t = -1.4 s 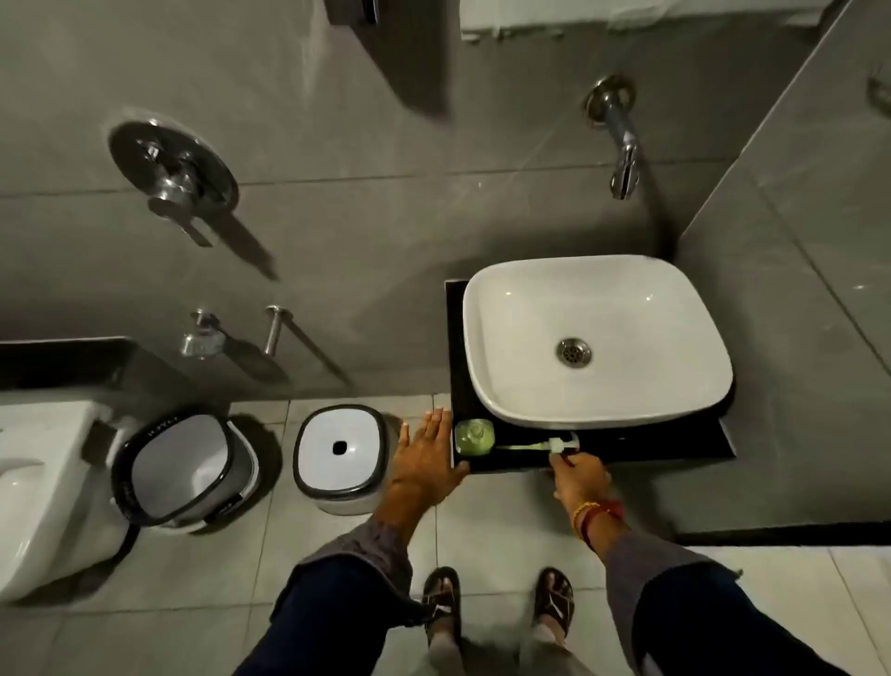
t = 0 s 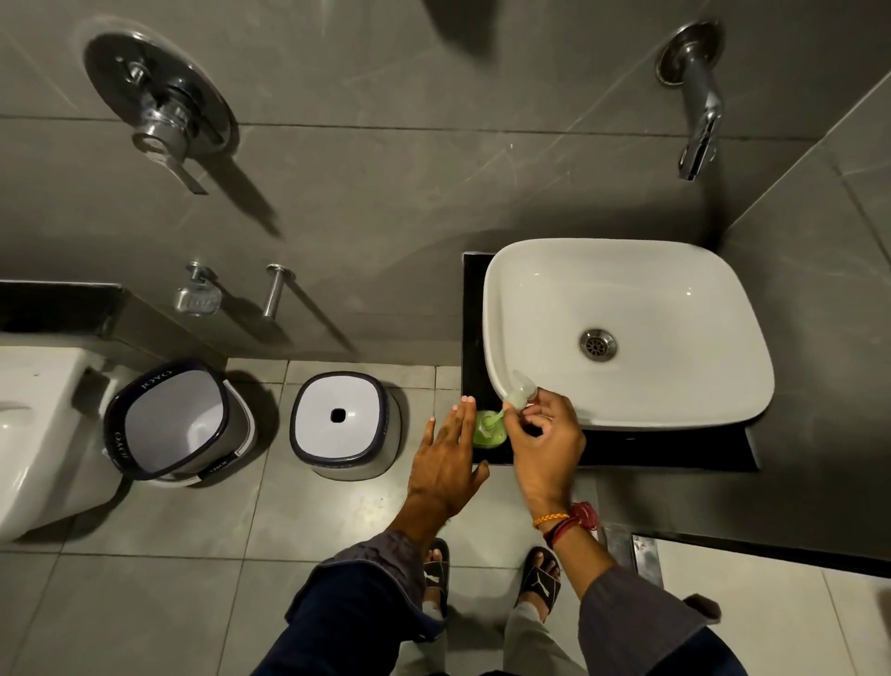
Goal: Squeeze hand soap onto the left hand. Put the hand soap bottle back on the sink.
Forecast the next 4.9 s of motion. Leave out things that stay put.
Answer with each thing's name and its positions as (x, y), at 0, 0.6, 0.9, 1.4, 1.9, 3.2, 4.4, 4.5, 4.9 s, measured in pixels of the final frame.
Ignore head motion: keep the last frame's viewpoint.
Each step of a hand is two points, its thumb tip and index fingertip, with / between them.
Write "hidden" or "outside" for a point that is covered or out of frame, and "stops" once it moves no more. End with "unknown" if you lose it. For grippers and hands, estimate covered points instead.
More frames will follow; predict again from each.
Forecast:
white soap pump with tube: (518, 396) (488, 417) (491, 413) (492, 422) (489, 420) (491, 418) (491, 426) (492, 427) (487, 415)
left hand: (489, 458)/(470, 398) (498, 458)/(472, 403) (498, 461)/(473, 405) (498, 462)/(471, 405) (493, 463)/(470, 405) (498, 463)/(471, 407) (492, 461)/(470, 407) (483, 466)/(471, 409) (467, 444)/(464, 395)
right hand: (506, 408)/(526, 394) (483, 428)/(491, 410) (479, 415)/(500, 409) (476, 429)/(499, 419) (478, 414)/(494, 415) (482, 427)/(496, 420) (494, 440)/(505, 438) (491, 446)/(501, 440) (497, 440)/(499, 421)

